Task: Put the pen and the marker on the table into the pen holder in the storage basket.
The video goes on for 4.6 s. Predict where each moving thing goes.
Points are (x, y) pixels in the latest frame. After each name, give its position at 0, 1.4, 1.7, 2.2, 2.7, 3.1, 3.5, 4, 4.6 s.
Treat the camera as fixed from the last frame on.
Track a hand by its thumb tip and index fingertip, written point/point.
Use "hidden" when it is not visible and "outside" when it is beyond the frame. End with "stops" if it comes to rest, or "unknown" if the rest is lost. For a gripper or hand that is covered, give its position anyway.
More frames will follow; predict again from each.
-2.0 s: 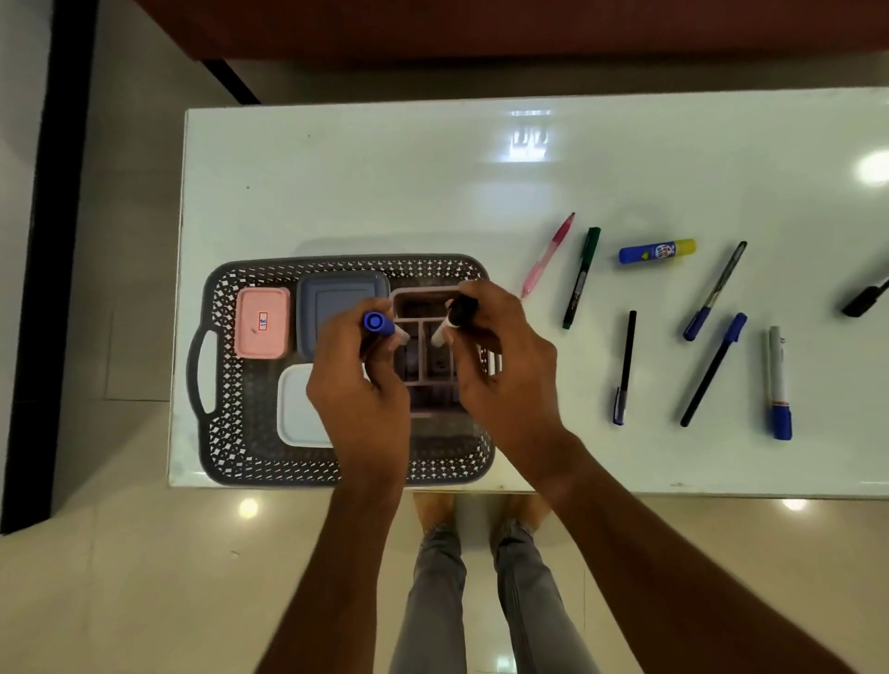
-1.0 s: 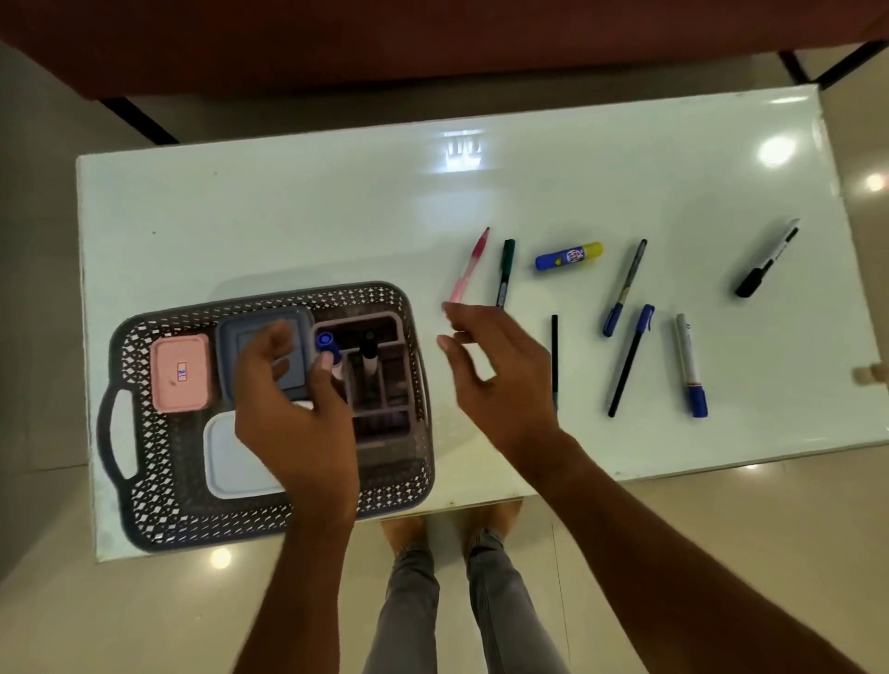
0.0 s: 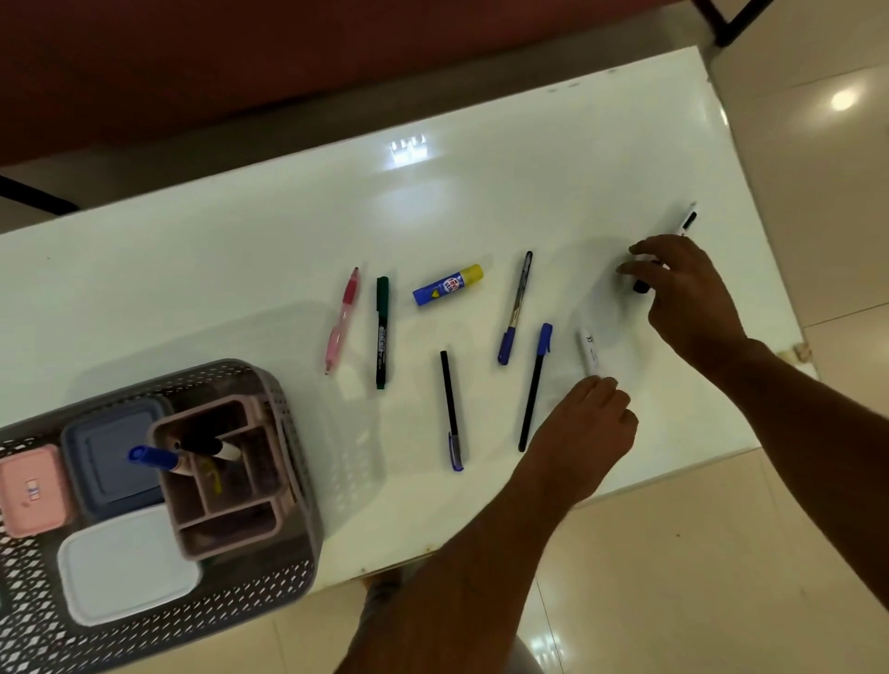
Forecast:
white marker with blue cap: (593, 370) (506, 377) (286, 453) (57, 522) (134, 488) (163, 478) (166, 463) (167, 477) (167, 477)
white marker with black cap: (671, 245) (579, 265) (399, 337) (202, 458) (209, 476) (225, 464) (213, 457) (213, 461) (213, 465)
slim black pen: (450, 409) (450, 409) (450, 409) (450, 409) (450, 409) (450, 409) (450, 409) (450, 409) (442, 368)
left hand: (588, 451)/(602, 435) (504, 397)/(498, 355) (258, 476)/(244, 439) (19, 559)/outside (107, 523)/(74, 484) (141, 508)/(119, 473) (151, 496)/(124, 464) (188, 507)/(164, 490) (457, 389)/(432, 374)
right hand: (677, 286)/(636, 266) (573, 268)/(568, 249) (372, 363)/(380, 338) (167, 502)/(165, 465) (178, 508)/(179, 467) (189, 498)/(197, 458) (202, 494)/(209, 455) (332, 446)/(336, 429) (527, 379)/(551, 361)

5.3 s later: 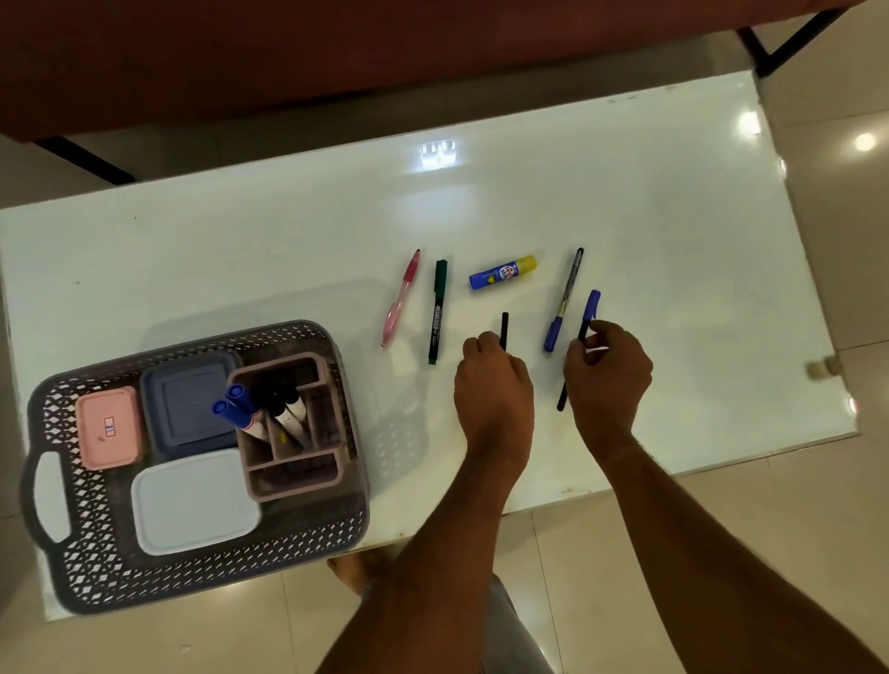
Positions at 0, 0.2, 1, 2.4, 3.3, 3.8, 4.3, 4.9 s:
slim black pen: (503, 333) (498, 310) (336, 280) (236, 480) (257, 459) (261, 477) (269, 475) (269, 475)
black pen with blue cap: (578, 349) (576, 321) (463, 289) (287, 477) (309, 460) (303, 467) (310, 466) (310, 466)
pink pen: (400, 299) (400, 299) (400, 299) (400, 299) (400, 299) (400, 299) (400, 299) (408, 277)
left hand: (510, 348)/(493, 337) (502, 319)/(488, 311) (341, 289)/(327, 277) (218, 499)/(202, 488) (252, 470)/(240, 449) (248, 477)/(201, 456) (339, 362)/(322, 330) (403, 285)/(385, 271)
right hand: (577, 342)/(591, 325) (574, 312)/(589, 294) (462, 288)/(468, 265) (282, 482)/(284, 452) (300, 476)/(303, 425) (282, 487)/(305, 423) (450, 328)/(455, 311) (433, 297)/(455, 299)

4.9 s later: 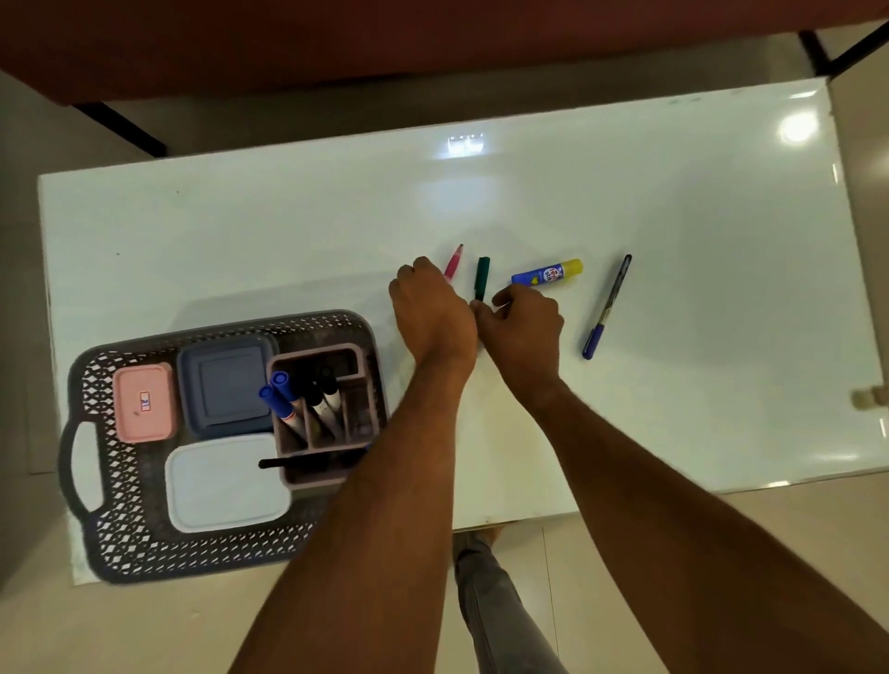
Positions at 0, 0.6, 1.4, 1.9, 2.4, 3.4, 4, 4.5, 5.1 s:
pink pen: (450, 272) (451, 263) (244, 301) (258, 330) (278, 333) (273, 359) stops
green marker pen: (479, 295) (481, 283) (307, 301) (301, 319) (318, 326) hidden (313, 344) stops
left hand: (445, 280)/(427, 265) (438, 277)/(437, 266) (242, 306)/(219, 282) (261, 341)/(244, 320) (265, 356)/(270, 334) (356, 279)/(359, 258) (532, 281)/(536, 254) (548, 290)/(546, 267) (545, 287)/(531, 274)
right hand: (475, 295)/(495, 298) (477, 288)/(486, 287) (294, 310)/(308, 288) (296, 331)/(301, 314) (320, 351)/(321, 345) (494, 297)/(490, 292) (613, 304)/(629, 290) (604, 318)/(626, 292) (606, 309)/(626, 281)

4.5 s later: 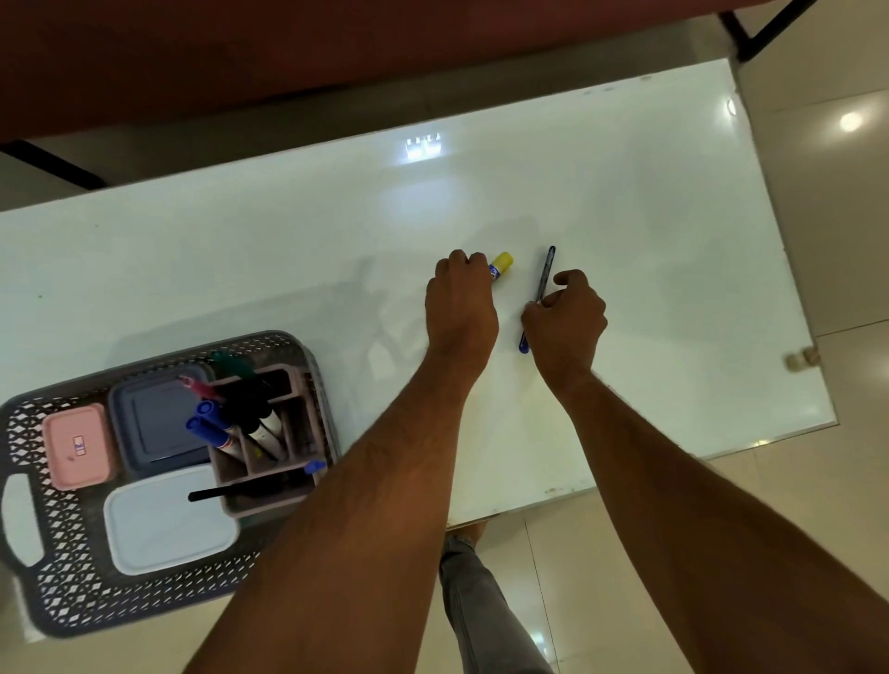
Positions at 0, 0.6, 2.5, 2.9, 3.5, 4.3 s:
blue and yellow glue stick: (493, 272) (472, 277) hidden hidden (293, 441) (290, 446)
grey and blue pen: (538, 299) (526, 291) (278, 351) (288, 361) (258, 363) (258, 363)
left hand: (482, 288)/(477, 266) (471, 287)/(456, 276) (261, 455)/(273, 441) (264, 451)/(269, 426) (262, 453)/(261, 437) outside
right hand: (538, 311)/(557, 283) (530, 302)/(546, 273) (261, 368)/(268, 351) (277, 380)/(283, 374) (285, 368)/(292, 348) (325, 398)/(326, 377)

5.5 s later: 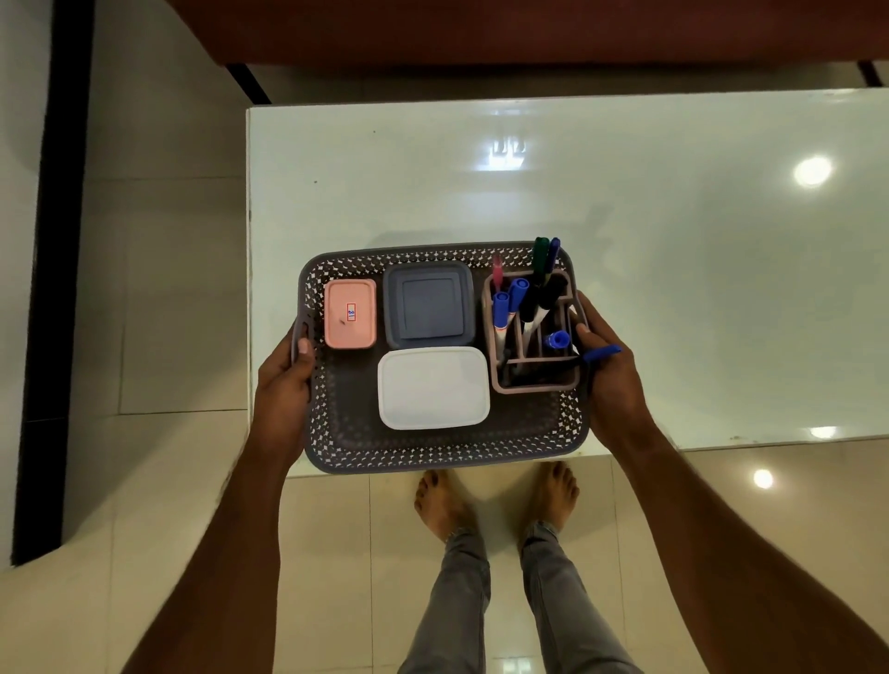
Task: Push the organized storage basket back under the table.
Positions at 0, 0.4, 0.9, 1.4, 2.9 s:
white marker with blue cap: (515, 299) (526, 327) (557, 407) (558, 523) (496, 477)
white marker with black cap: (545, 306) (553, 335) (582, 407) (585, 518) (515, 477)
white marker with blue cap: (500, 322) (511, 350) (539, 433) (541, 549) (487, 493)
white marker with black cap: (528, 320) (539, 347) (566, 420) (567, 530) (506, 484)
slim black pen: (521, 374) (533, 405) (564, 496) (566, 619) (503, 531)
black pen with blue cap: (578, 360) (589, 388) (623, 465) (622, 580) (539, 513)
pink pen: (497, 274) (509, 298) (538, 371) (555, 483) (496, 455)
green marker pen: (539, 263) (550, 290) (580, 361) (580, 477) (511, 450)
blue and yellow glue stick: (557, 341) (567, 369) (599, 445) (600, 556) (526, 497)
grey and blue pen: (551, 258) (562, 285) (594, 354) (601, 472) (524, 446)
grey storage basket: (442, 356) (452, 390) (477, 485) (481, 604) (449, 521)
left hand: (306, 341)/(318, 319) (313, 372)/(325, 346) (320, 467)/(334, 432) (325, 596)/(343, 557) (361, 514)/(365, 492)
right hand: (580, 333)/(563, 303) (589, 363)/(571, 331) (618, 442)/(595, 406) (622, 557)/(602, 517) (537, 500)/(524, 476)

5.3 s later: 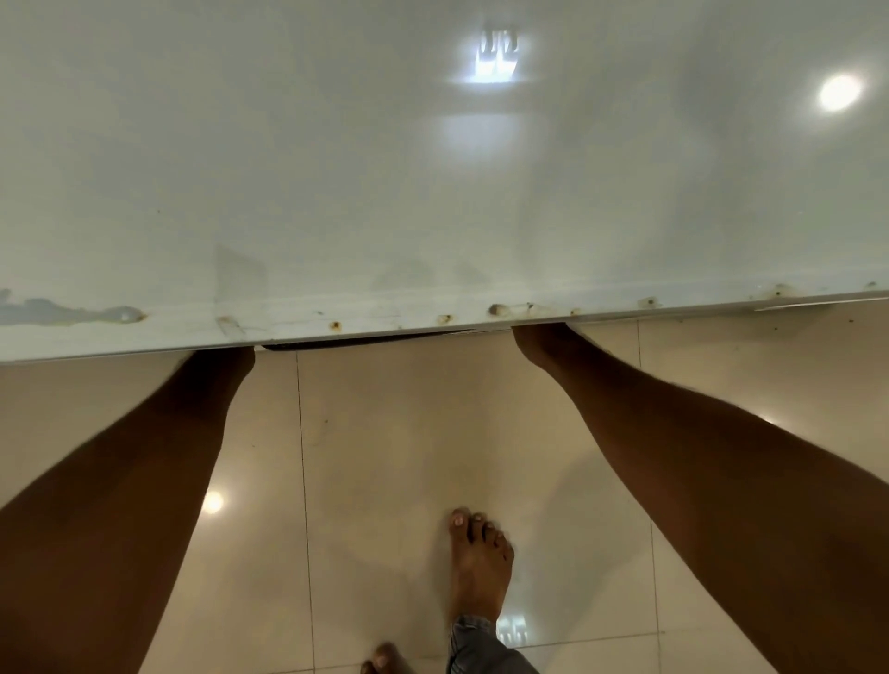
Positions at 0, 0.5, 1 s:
right hand: (471, 505)/(469, 488) (486, 518)/(479, 504) unknown

